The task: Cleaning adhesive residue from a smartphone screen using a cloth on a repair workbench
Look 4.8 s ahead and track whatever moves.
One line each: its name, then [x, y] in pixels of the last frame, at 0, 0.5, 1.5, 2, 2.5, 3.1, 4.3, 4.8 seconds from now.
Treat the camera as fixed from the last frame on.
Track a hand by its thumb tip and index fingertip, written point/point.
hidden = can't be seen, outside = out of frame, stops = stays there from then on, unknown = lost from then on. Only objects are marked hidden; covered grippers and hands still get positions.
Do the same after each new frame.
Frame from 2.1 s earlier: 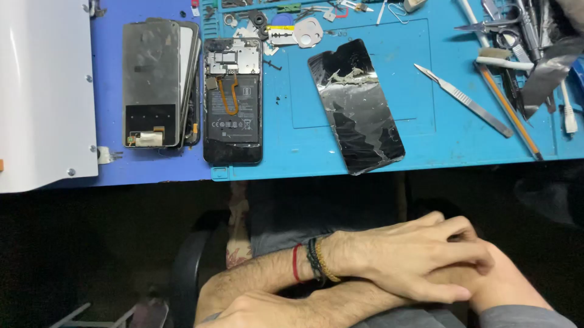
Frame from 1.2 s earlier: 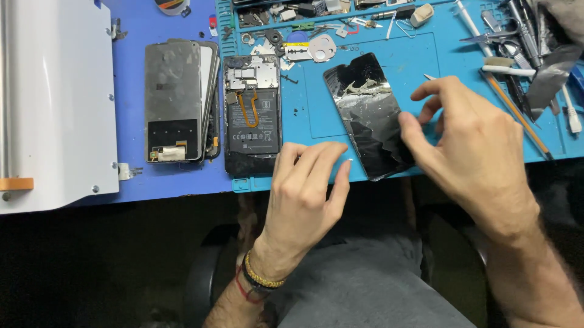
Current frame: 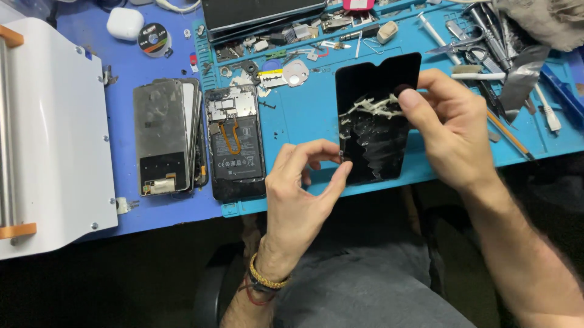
black smartphone screen with adhesive residue: [376, 120] [365, 103] [367, 98] [360, 102] [353, 103] [345, 109] [356, 108] [358, 106]
white toothbrush: [489, 77] [489, 77] [489, 77] [486, 112] [485, 141] [429, 95] [396, 100] [394, 107]
dark grey plastic film strip: [520, 80] [520, 80] [520, 94] [519, 78] stops
left hand: [345, 163]/[337, 153] [335, 142]/[331, 125] [348, 72]/[348, 61] [341, 77]/[351, 59] [333, 76]/[337, 83] [326, 85]/[302, 119] [339, 83]/[310, 126] [339, 79]/[327, 116]
right hand: [406, 93]/[397, 92] [400, 76]/[385, 57] [530, 69]/[524, 65] [490, 84]/[493, 87] [501, 126]/[487, 121] [425, 93]/[427, 81] [409, 112]/[391, 100] [399, 126]/[378, 116]

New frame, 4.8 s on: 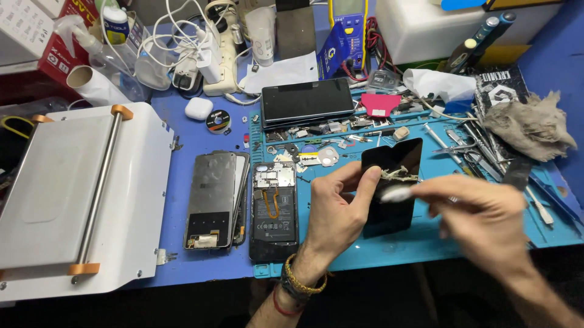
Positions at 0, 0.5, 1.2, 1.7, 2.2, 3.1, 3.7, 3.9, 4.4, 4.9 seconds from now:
white toothbrush: [418, 192] [398, 205] [437, 182] [409, 210] [425, 199] [431, 203] [419, 206] [422, 202] [445, 180] [387, 206]
left hand: [377, 169]/[366, 195] [377, 167]/[365, 191] [377, 173]/[369, 194] [381, 178]/[361, 205] [384, 175]/[368, 198] [387, 178]/[383, 184] [386, 176]/[373, 193] [385, 177]/[369, 197] [383, 177]/[365, 200] [384, 175]/[375, 197]
right hand: [422, 207]/[405, 198] [422, 201]/[414, 190] [435, 184]/[430, 180] [422, 207]/[415, 204] [435, 192]/[426, 192] [437, 194]/[435, 197] [438, 190]/[433, 190] [448, 195]/[437, 187] [446, 203]/[423, 187] [414, 199]/[401, 198]

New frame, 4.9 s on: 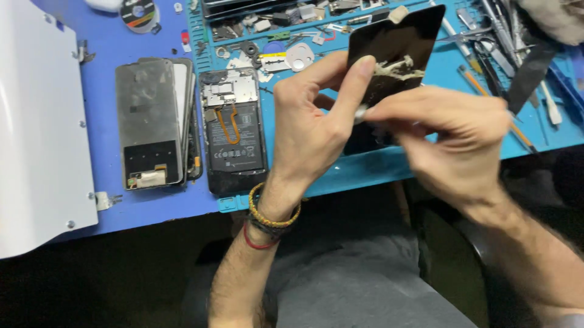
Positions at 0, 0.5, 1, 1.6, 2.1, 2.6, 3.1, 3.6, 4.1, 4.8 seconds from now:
black smartphone screen with adhesive residue: [391, 84] [385, 83] [389, 84] [387, 85] [383, 85] [383, 86] [392, 88] [388, 84] [382, 87] [384, 101]
white toothbrush: [370, 113] [398, 101] [434, 73] [440, 68] [366, 118] [413, 99] [426, 100] [501, 82] [492, 84] [492, 84]
left hand: [370, 64]/[356, 101] [364, 65]/[347, 104] [364, 64]/[340, 108] [361, 66]/[331, 111] [360, 67]/[330, 114] [362, 64]/[334, 110] [366, 63]/[342, 106] [361, 81]/[374, 62] [355, 63]/[334, 109] [368, 81]/[378, 68]
right hand: [404, 102]/[388, 102] [429, 92]/[414, 82] [423, 89]/[405, 81] [424, 86]/[412, 76] [385, 110]/[375, 113] [447, 92]/[423, 83] [434, 99]/[422, 91] [503, 84]/[501, 80] [378, 50]/[382, 19] [397, 56]/[394, 35]

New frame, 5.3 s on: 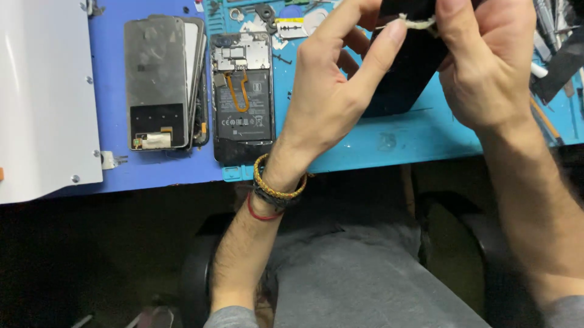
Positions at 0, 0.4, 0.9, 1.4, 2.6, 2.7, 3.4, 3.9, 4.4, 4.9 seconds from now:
black smartphone screen with adhesive residue: [411, 44] [403, 62] [407, 54] [390, 73] [409, 47] [407, 45] [409, 48] [409, 46] [404, 48] [410, 48]
left hand: [397, 31]/[397, 19] [399, 35]/[388, 35] [392, 49]/[382, 37] [361, 21]/[360, 58] [382, 38]/[383, 48] [380, 39]/[385, 35] [385, 43]/[384, 43] [387, 26]/[381, 36] [380, 53]/[383, 35] [394, 27]/[387, 32]
right hand: outside [430, 14]/[411, 11] [431, 44]/outside [408, 41]/[413, 17] [432, 32]/outside [430, 31]/outside [434, 23]/outside [406, 39]/outside [412, 14]/outside [414, 40]/outside

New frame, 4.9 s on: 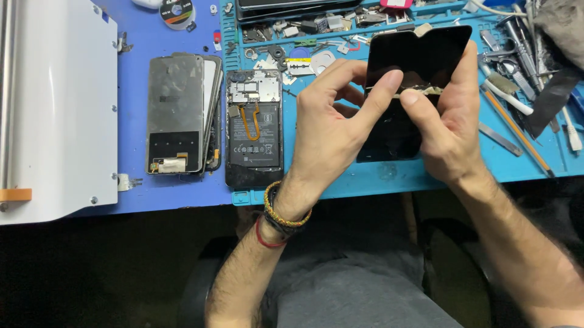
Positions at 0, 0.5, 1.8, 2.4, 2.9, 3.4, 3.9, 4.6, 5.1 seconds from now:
left hand: [395, 79]/[388, 82] [391, 85]/[392, 92] [395, 92]/[385, 103] [392, 88]/[386, 87] [372, 73]/[379, 93] [388, 89]/[387, 88] [378, 77]/[378, 81] [380, 95]/[385, 76] [375, 82]/[382, 70]
right hand: [412, 89]/[426, 51] [411, 78]/[424, 60] [429, 74]/[428, 58] [418, 92]/[429, 52] [402, 80]/[418, 48] [418, 89]/[427, 51] [402, 82]/[421, 45] [396, 73]/[418, 43] [399, 88]/[425, 34]

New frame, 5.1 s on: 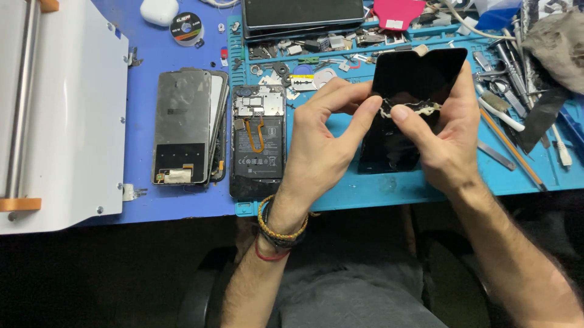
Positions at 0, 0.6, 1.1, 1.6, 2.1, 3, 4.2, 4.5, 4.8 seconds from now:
left hand: [376, 101]/[383, 90] [372, 92]/[380, 99] [379, 107]/[384, 91] [387, 98]/[382, 102] [388, 112]/[384, 95] [385, 115]/[386, 93] [386, 105]/[389, 97] [389, 104]/[385, 111] [385, 106]/[385, 110]
right hand: [399, 107]/[422, 57] [395, 100]/[419, 62] [405, 91]/[417, 70] [394, 105]/[419, 63] [398, 98]/[417, 60] [398, 98]/[413, 64] [406, 107]/[409, 75] [410, 108]/[406, 76] [401, 105]/[402, 81]

